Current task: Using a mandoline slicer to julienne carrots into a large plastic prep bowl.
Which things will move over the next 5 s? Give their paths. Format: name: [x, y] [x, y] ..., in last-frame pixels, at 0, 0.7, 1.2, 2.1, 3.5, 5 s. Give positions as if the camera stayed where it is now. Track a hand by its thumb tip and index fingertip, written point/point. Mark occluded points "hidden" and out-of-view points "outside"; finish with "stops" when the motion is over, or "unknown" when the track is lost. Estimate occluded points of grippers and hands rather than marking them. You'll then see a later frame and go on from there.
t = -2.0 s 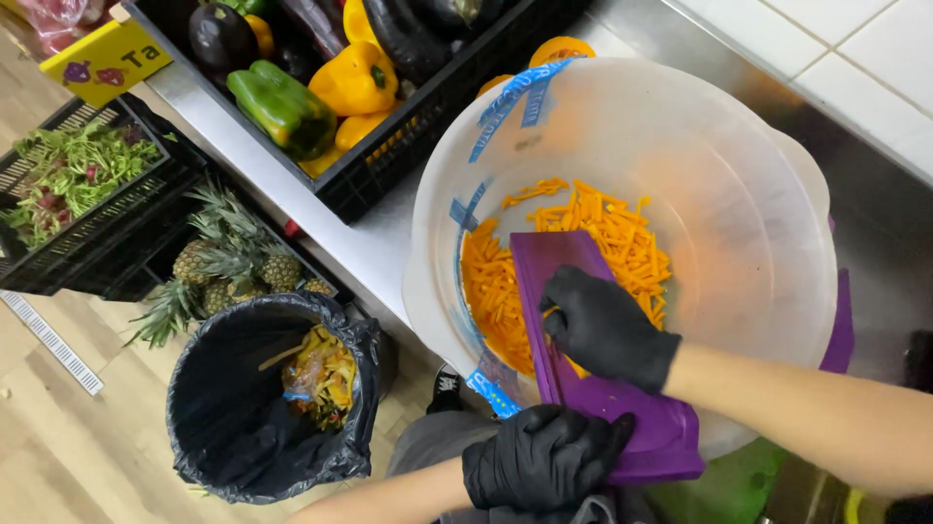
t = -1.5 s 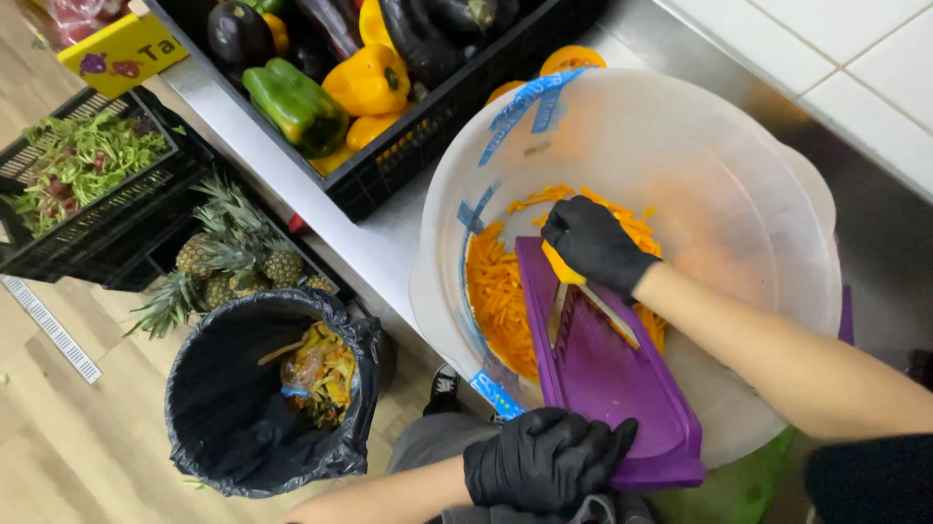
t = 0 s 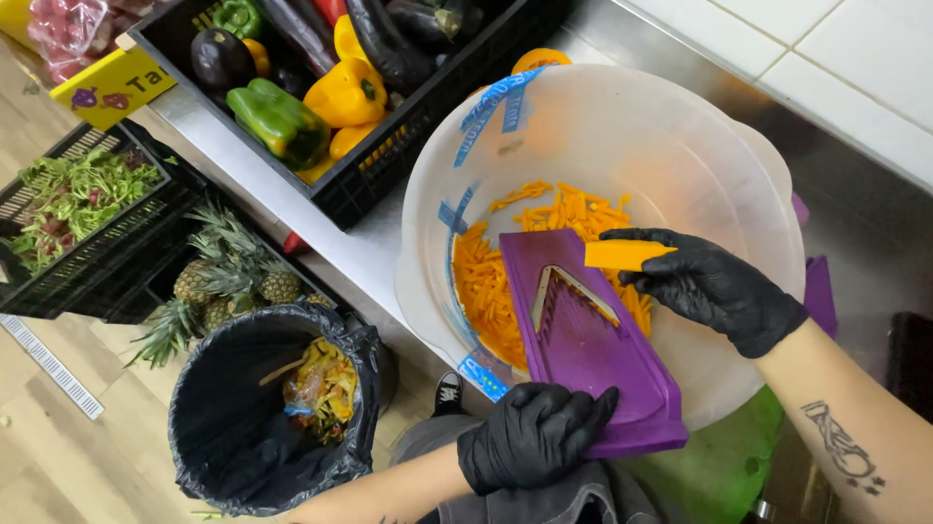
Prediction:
orange vegetable chunk: [627, 255] [623, 310] [548, 306] [545, 312] [578, 314] [572, 229]
right hand: [654, 251]/[618, 237] [595, 298]/[610, 285] [524, 264]/[535, 261] [526, 276]/[533, 267] [542, 301]/[566, 278] [575, 202]/[581, 205]

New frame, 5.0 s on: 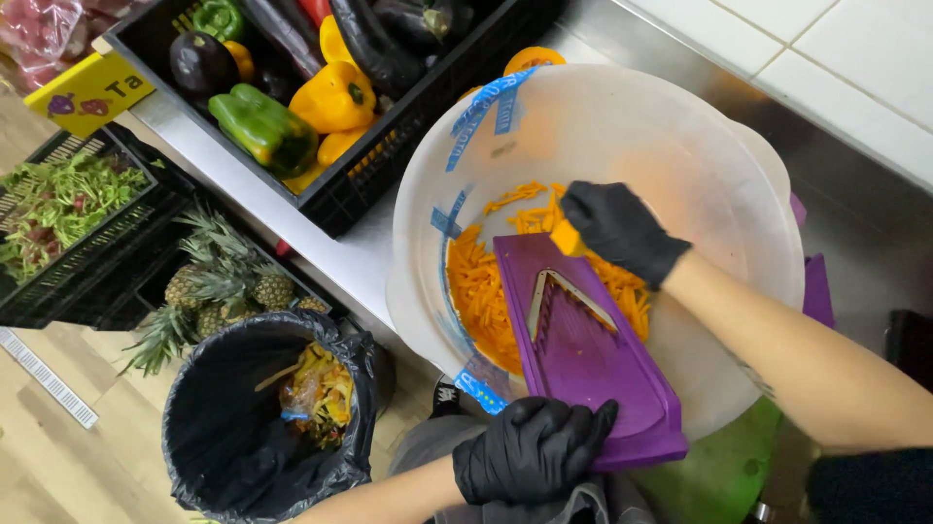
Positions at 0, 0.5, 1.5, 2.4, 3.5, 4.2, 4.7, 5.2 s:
purple mandoline slicer: [586, 354] [550, 324] [609, 351] [602, 361] stops
large translucent plastic bowl: [598, 259] [612, 262] [579, 245] [585, 252] stops
orange vegetable chunk: [567, 236] [721, 371] [732, 231] [561, 338] hidden hidden [566, 305] [574, 343]
left hand: [575, 453]/[611, 405] [496, 370]/[532, 339] [601, 430]/[630, 386] [589, 445]/[617, 400] [593, 454]/[620, 408] [592, 462]/[616, 409] stops
right hand: [569, 208]/[575, 211] [765, 344]/[747, 346] [751, 200]/[744, 210] [551, 302]/[565, 299] [540, 242]/[545, 241] [538, 279]/[538, 265] [557, 288]/[563, 279] [593, 360]/[578, 335]

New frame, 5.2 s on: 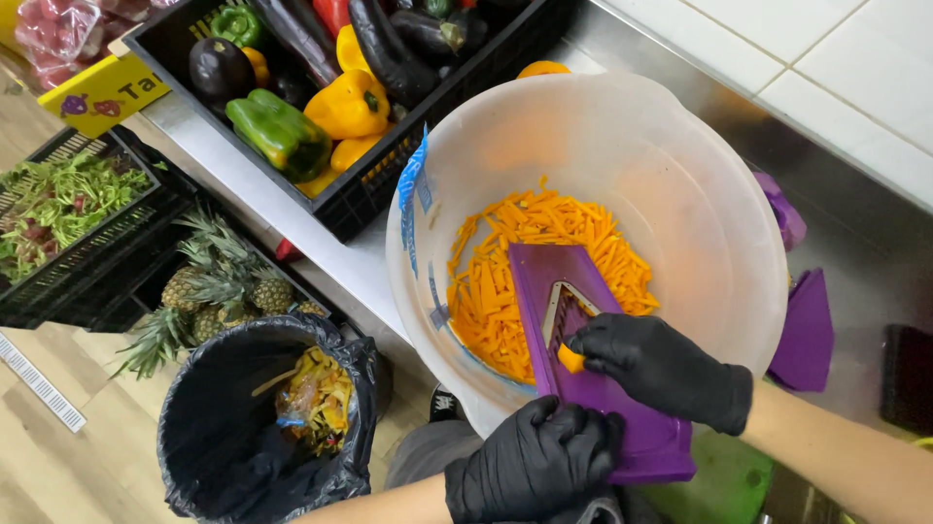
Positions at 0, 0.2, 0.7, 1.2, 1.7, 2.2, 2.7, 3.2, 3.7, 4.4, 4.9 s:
orange vegetable chunk: [571, 357] [558, 329] [536, 259] [582, 339] [553, 338] [554, 322] [544, 294] [553, 338] [552, 319] [565, 349] [552, 334]
right hand: [590, 373]/[575, 348] [572, 337]/[558, 326] [540, 267]/[535, 252] [591, 352]/[574, 330] [565, 336]/[553, 333] [560, 316]/[550, 316] [552, 298]/[546, 288] [569, 348]/[562, 346] [566, 316]/[559, 315] [581, 347]/[575, 340] [569, 328]/[568, 326]

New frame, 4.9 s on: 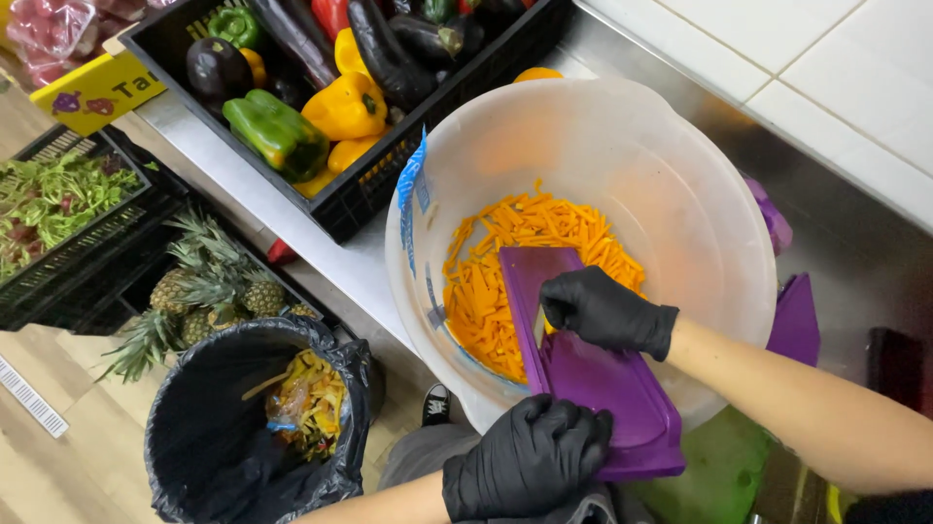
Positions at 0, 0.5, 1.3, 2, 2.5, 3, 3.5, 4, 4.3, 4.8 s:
purple mandoline slicer: [588, 367] [591, 365] [584, 362] [507, 134] [490, 126] [487, 119] [488, 122] [487, 123] [486, 120] [480, 128]
small orange vegetable scraps: hidden hidden hidden hidden hidden hidden hidden hidden [489, 238] [191, 420]
left hand: [591, 457]/[607, 413] [585, 458]/[605, 414] [565, 455]/[595, 403] [489, 90]/[460, 45] [462, 100]/[408, 34] [473, 101]/[392, 39] [475, 102]/[395, 40] [475, 104]/[406, 45] [472, 105]/[404, 46] [461, 103]/[401, 49]
right hand: [566, 321]/[565, 318] [549, 304]/[551, 301] [575, 230]/[575, 226] [521, 292]/[531, 274] [556, 284]/[555, 252] [506, 264]/[493, 259] [510, 268]/[506, 262] [508, 262]/[513, 268] [497, 241]/[497, 236] [316, 256]/[280, 234]

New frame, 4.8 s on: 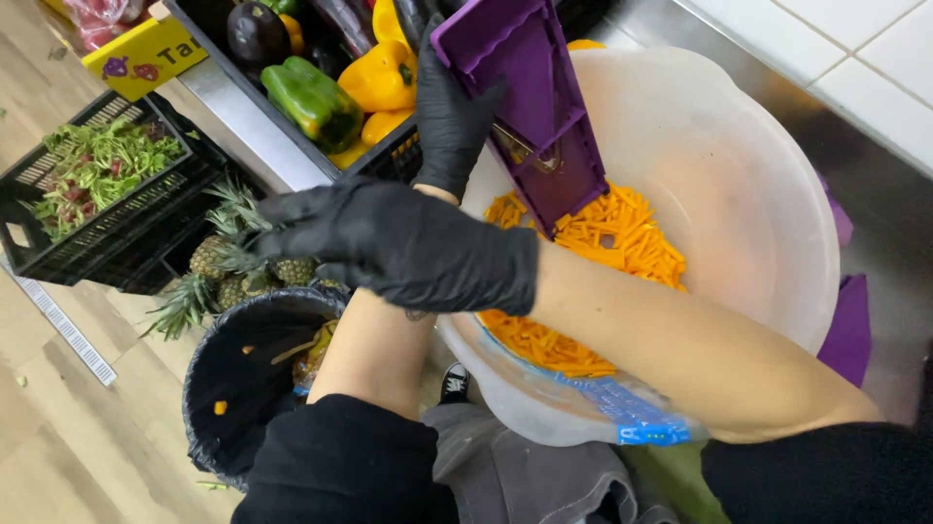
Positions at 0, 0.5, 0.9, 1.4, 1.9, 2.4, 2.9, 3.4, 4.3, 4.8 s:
purple mandoline slicer: [525, 105] [535, 107] [537, 107] [535, 110] [536, 110] [534, 110] [538, 115] [531, 97] [545, 112] [558, 82]
partly cut orange vegetable slice: hidden hidden hidden hidden hidden hidden hidden [588, 257] [602, 234] [657, 191]
small orange vegetable strip: hidden hidden hidden hidden hidden hidden [561, 289] [545, 144] hidden hidden
left hand: [505, 78]/[444, 16] [512, 76]/[443, 15] [514, 77]/[444, 19] [511, 76]/[446, 22] [510, 80]/[437, 16] [511, 79]/[442, 17] [512, 81]/[446, 22] [515, 85]/[439, 19] [520, 72]/outside [643, 164]/[643, 153]
right hand: [351, 240]/[315, 216] [556, 301]/[543, 286] [566, 303]/[552, 291] [567, 300]/[565, 291] [575, 271]/[575, 273] [562, 288]/[556, 268] [570, 295]/[560, 287] [552, 163]/[533, 150] [610, 246]/[604, 238] [652, 213]/[640, 209]

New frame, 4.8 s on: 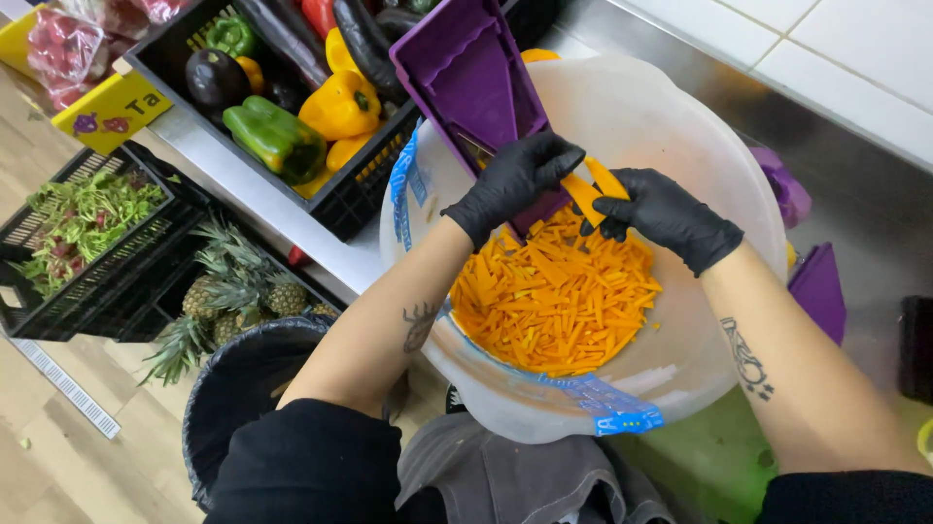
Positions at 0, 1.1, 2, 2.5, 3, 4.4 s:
partly cut orange vegetable slice: [593, 189] [601, 176] [604, 175] [602, 174] [615, 163] [596, 181]
left hand: [577, 166]/[578, 156] [586, 169]/[582, 175] [588, 177]/[596, 150] [584, 182]/[593, 166] [569, 191]/[574, 164] [582, 182]/[581, 166]
right hand: [594, 210]/[585, 208] [594, 196]/[594, 197] [590, 198]/[590, 193] [599, 192]/[589, 196] [614, 171]/[608, 187] [603, 190]/[598, 195]

